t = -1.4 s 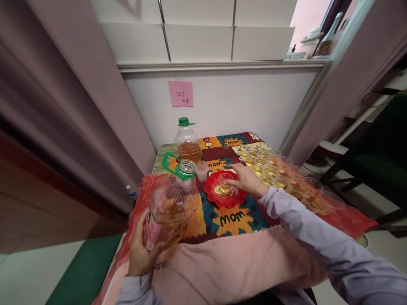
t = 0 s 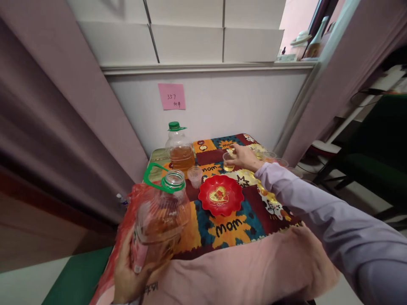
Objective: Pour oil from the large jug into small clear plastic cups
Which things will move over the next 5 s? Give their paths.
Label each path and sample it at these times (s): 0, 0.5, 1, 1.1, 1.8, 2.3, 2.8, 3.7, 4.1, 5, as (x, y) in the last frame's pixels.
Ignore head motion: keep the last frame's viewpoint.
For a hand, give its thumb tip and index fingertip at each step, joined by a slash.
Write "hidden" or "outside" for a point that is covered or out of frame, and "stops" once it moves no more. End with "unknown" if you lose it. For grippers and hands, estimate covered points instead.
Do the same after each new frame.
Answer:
small clear plastic cup: hidden hidden hidden hidden hidden (188, 178) (189, 171) (218, 192) (217, 191) (221, 192)
right hand: (226, 163)/(230, 149) (229, 160)/(234, 152) (229, 161)/(234, 154) (223, 158)/(228, 152) (183, 188)/(180, 189) (185, 187)/(185, 187) (192, 177)/(193, 179) (218, 199)/(219, 184) (217, 195)/(222, 179) (204, 210)/(218, 179)

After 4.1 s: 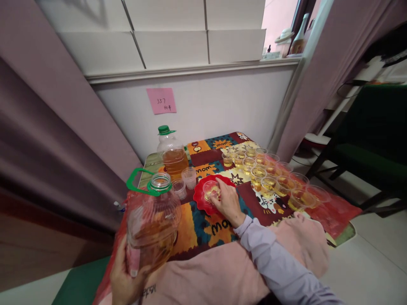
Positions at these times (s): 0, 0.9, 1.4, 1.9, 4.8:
large open oil jug with pink label: (153, 225) (158, 225) (162, 225) (166, 220) (160, 218)
right hand: (211, 195)/(215, 179) (196, 211)/(209, 179) (166, 262)/(183, 184) (173, 243)/(182, 190) (192, 209)/(193, 192)

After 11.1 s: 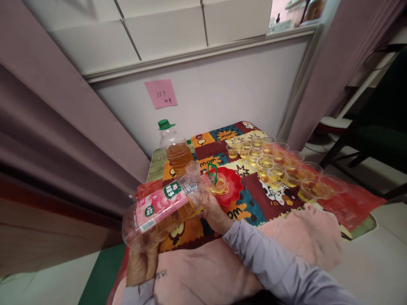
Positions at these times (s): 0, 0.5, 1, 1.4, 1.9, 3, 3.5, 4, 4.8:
large open oil jug with pink label: (168, 208) (168, 209) (168, 210) (168, 215) (164, 216) stops
small clear plastic cup: (219, 183) (219, 183) (219, 183) (219, 183) (219, 183) (216, 182) (236, 153) (237, 155) (239, 157)
left hand: (146, 228)/(140, 211) (142, 229)/(141, 211) (141, 230)/(143, 215) (145, 247)/(134, 222) (161, 248)/(138, 228) (162, 243)/(137, 225) stops
right hand: (197, 197)/(196, 188) (197, 197)/(197, 188) (193, 203)/(197, 183) (172, 227)/(185, 191) (184, 214)/(189, 176) (215, 187)/(213, 169) (235, 159)/(234, 144) (235, 160)/(240, 149) (242, 160)/(241, 160)

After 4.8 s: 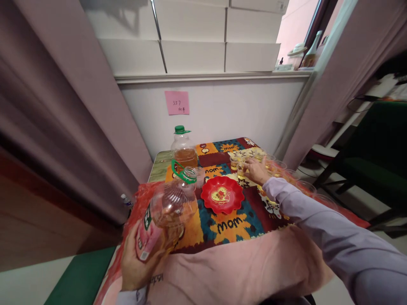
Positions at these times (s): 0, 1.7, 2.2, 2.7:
left hand: (161, 244)/(139, 222) (164, 245)/(139, 223) (167, 246)/(141, 223) (169, 247)/(142, 222)
right hand: (244, 171)/(244, 172) (188, 186)/(184, 187) (225, 189)/(222, 191) (225, 193)/(223, 181)

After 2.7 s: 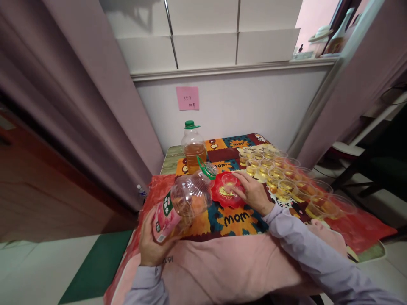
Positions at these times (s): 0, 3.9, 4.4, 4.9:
left hand: (178, 233)/(155, 208) (161, 222)/(162, 201) unknown
right hand: (232, 188)/(230, 175) (217, 189)/(210, 184) stops

